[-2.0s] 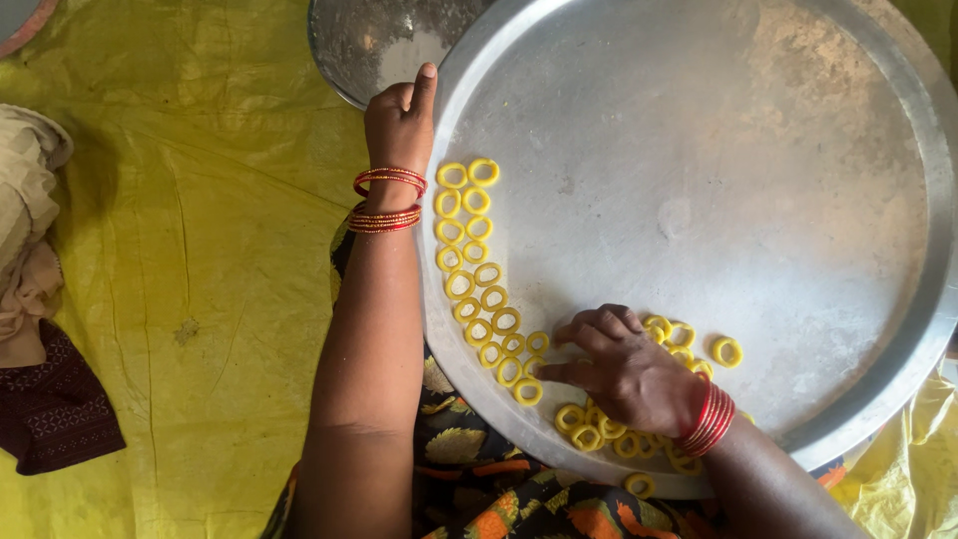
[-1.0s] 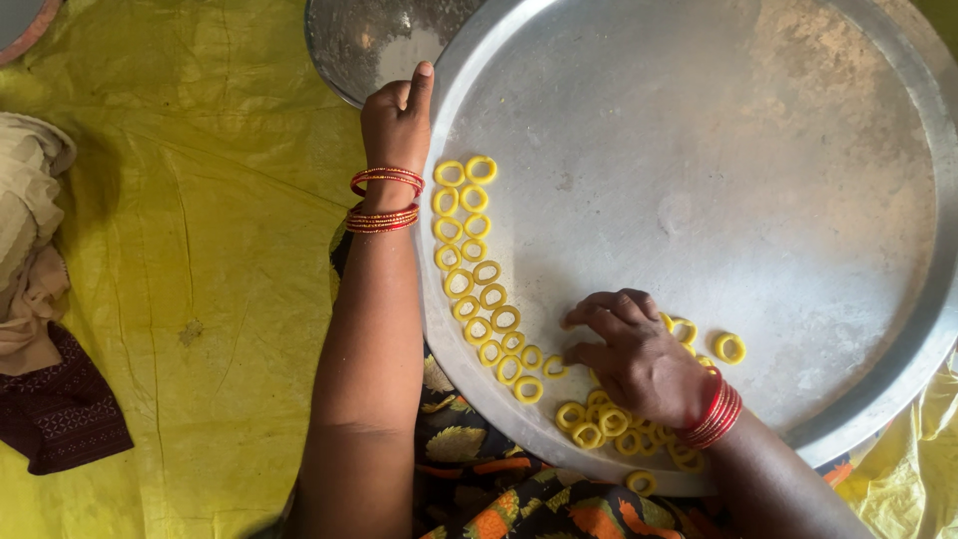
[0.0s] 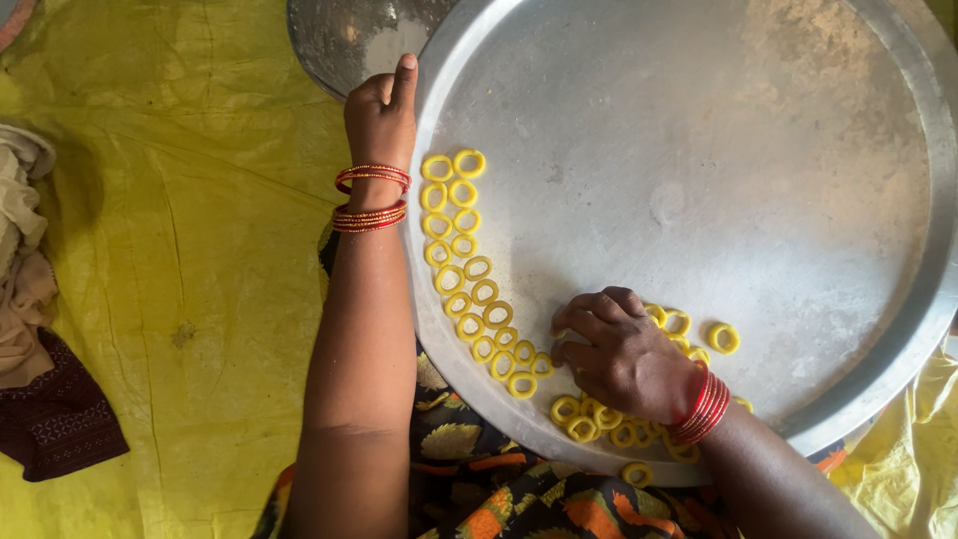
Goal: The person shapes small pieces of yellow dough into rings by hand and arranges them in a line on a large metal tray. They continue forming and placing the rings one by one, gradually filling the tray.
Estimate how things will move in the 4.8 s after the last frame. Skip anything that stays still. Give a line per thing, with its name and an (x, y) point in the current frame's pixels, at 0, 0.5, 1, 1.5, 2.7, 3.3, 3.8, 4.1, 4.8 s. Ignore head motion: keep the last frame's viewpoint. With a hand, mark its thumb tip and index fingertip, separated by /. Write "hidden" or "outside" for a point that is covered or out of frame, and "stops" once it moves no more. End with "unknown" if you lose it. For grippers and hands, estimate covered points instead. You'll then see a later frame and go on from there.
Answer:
large round metal tray: (681, 201) (684, 202) (686, 203) (693, 202) (691, 202) (694, 202) (673, 218) (663, 218) (657, 213)
yellow dough ring: (542, 364) (545, 365) (546, 366) (550, 359) (545, 368) (566, 351) stops
left hand: (411, 58)/(390, 119) (410, 57)/(392, 119) (411, 57)/(390, 119) (411, 57)/(390, 118) (411, 58)/(393, 120) (415, 60)/(395, 119) (424, 57)/(400, 117) (426, 55)/(400, 115) (431, 50)/(407, 111)
right hand: (578, 373)/(559, 356) (576, 379)/(558, 347) (577, 381)/(558, 351) (596, 357)/(578, 337) (574, 395)/(559, 372) (600, 346)/(587, 338) (677, 391)/(683, 335) (618, 463)/(581, 427) (642, 410)/(625, 372)

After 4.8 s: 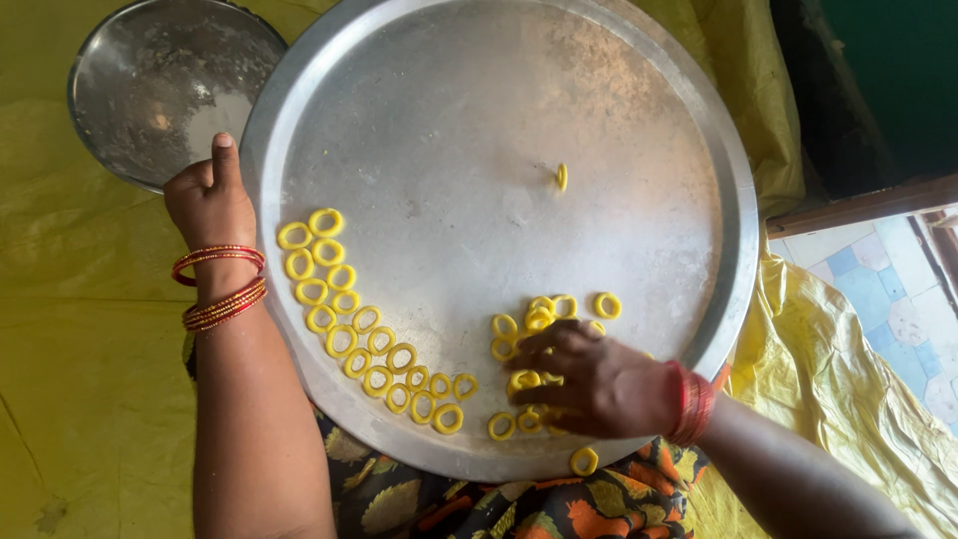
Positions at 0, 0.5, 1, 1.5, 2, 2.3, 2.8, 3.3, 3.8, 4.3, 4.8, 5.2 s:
large round metal tray: (501, 228) (499, 215) (518, 211) (527, 208) stops
yellow dough ring: (561, 177) (515, 110) (538, 179) (444, 288) (407, 327) stops
yellow dough ring: hidden hidden hidden hidden hidden hidden (470, 328) (438, 353) stops
left hand: (222, 134)/(217, 202) (215, 136)/(221, 202) (226, 137)/(241, 195) (230, 129)/(249, 190) (231, 131)/(246, 196) stops
right hand: (549, 411)/(523, 384) (580, 229)/(572, 202) (545, 180)/(538, 154) (455, 279)/(451, 265) (419, 315)/(412, 306) (484, 286)/(478, 270) (468, 321)/(473, 311) (442, 347)/(435, 334) (446, 323)/(419, 306) (464, 334)/(450, 329) (475, 317)/(473, 310) (530, 323)/(521, 308)

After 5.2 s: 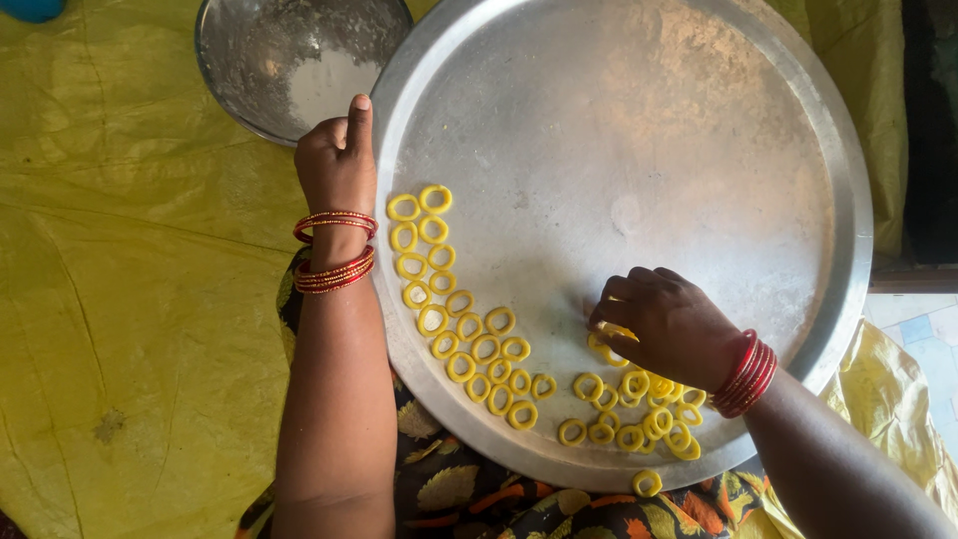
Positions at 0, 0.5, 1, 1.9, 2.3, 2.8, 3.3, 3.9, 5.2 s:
yellow dough ring: (602, 332) (543, 357) (538, 366) stops
yellow dough ring: hidden hidden hidden hidden (604, 342) (548, 322) (532, 317) (534, 316) (537, 322)
right hand: (600, 337)/(590, 320) (547, 356)/(537, 340) (550, 343)/(538, 328) (611, 348)/(601, 332) (596, 331)/(586, 314) (555, 316)/(558, 307) (546, 315)/(528, 293) (549, 310)/(540, 294) (554, 325)/(547, 303)

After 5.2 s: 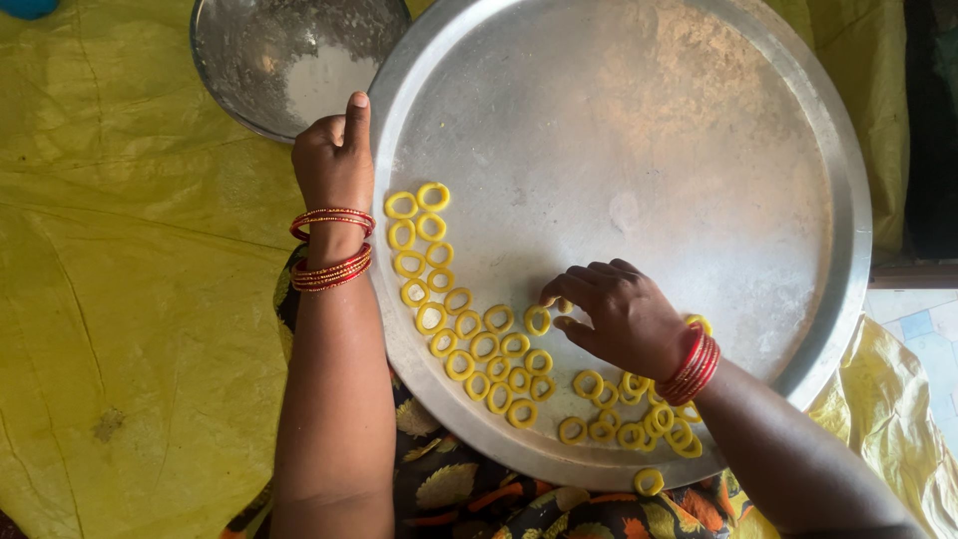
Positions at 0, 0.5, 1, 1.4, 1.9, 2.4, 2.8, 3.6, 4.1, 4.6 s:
large round metal tray: (620, 229) (620, 228) (619, 229) (618, 228) (617, 230) (617, 230) (617, 231) (603, 241) (582, 231) (606, 220)
yellow dough ring: (537, 319) (526, 320) (522, 307) stops
yellow dough ring: hidden hidden hidden (618, 333) (546, 337) (547, 341) (538, 319) stops
left hand: (360, 93)/(348, 160) (359, 93)/(347, 160) (355, 93)/(343, 160) (357, 92)/(342, 161) (356, 95)/(342, 162) (356, 96)/(344, 163) (357, 96)/(346, 163) (358, 102)/(347, 157) (337, 95)/(348, 130) (369, 82)/(379, 99)
right hand: (554, 322)/(547, 300) (545, 321)/(540, 309) (565, 307)/(565, 297) (616, 333)/(610, 312) (551, 337)/(547, 317) (552, 339)/(557, 325) (556, 328)/(556, 318) (670, 415)/(673, 388) (773, 391)/(784, 350) (826, 381)/(854, 367)

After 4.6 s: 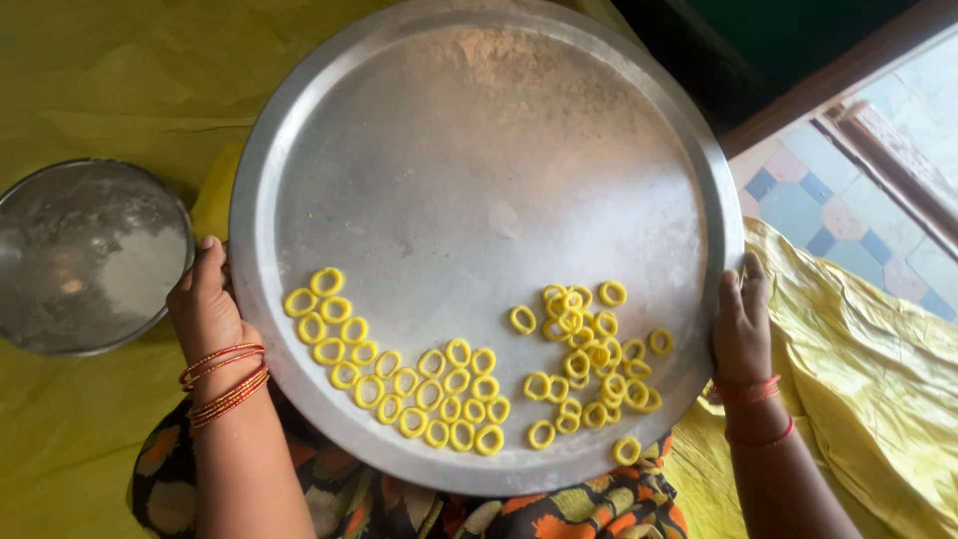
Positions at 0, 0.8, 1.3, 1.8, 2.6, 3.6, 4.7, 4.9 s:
large round metal tray: (486, 244) (469, 234) (435, 251) (434, 249) (420, 256) (413, 247) (446, 248) (445, 247)
yellow dough ring: (627, 449) (627, 449) (627, 449) (616, 411) (497, 242) (458, 252) stops
left hand: (208, 239)/(228, 246) (208, 218)/(217, 247) (234, 225)/(225, 248) (229, 227)/(225, 248) (221, 235)/(219, 261) (212, 237)/(212, 261) (237, 229)/(229, 249) (235, 229)/(228, 250)
right hand: (727, 276)/(742, 252) (681, 278)/(683, 269) (686, 338)/(692, 317) (605, 418)/(605, 405) (498, 265)/(492, 249) (538, 236)/(528, 218) (599, 301)/(587, 297) (578, 337)/(561, 335)

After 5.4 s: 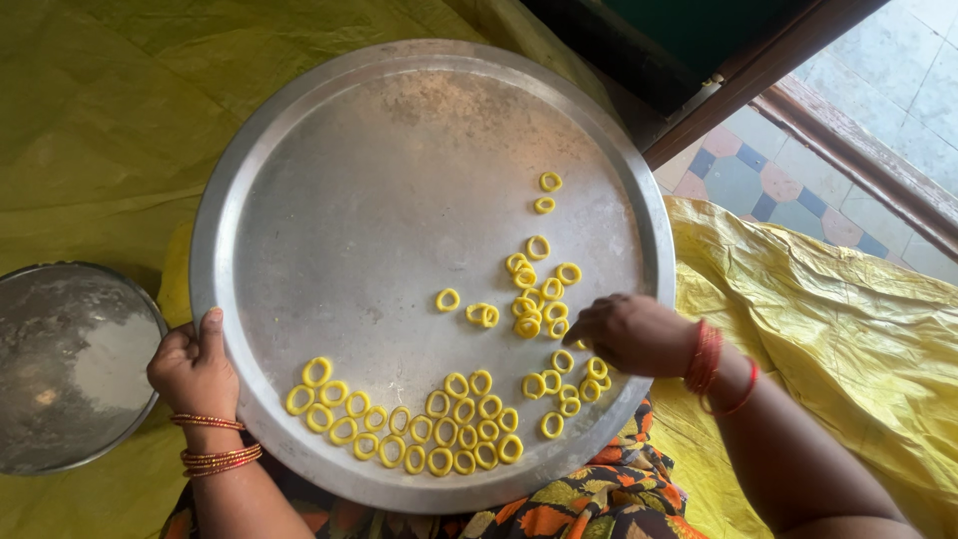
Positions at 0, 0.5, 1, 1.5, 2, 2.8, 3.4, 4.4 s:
large round metal tray: (433, 275) (448, 264) stops
yellow dough ring: (533, 385) (533, 385) (515, 381) stops
yellow dough ring: hidden hidden hidden hidden (554, 385) (538, 397) stops
left hand: (216, 311)/(214, 332) (223, 310)/(220, 331) (223, 309)/(224, 327) (224, 309)/(226, 327) (224, 309)/(227, 325) (230, 308)/(230, 327) (234, 308)/(233, 327) (236, 308)/(237, 331)
right hand: (588, 343)/(566, 341) (565, 341)/(551, 325) (534, 385)/(512, 371) (531, 384)/(522, 370) (563, 374)/(557, 355) (555, 397)/(552, 383) (575, 425)/(564, 411) (580, 426)/(574, 408)

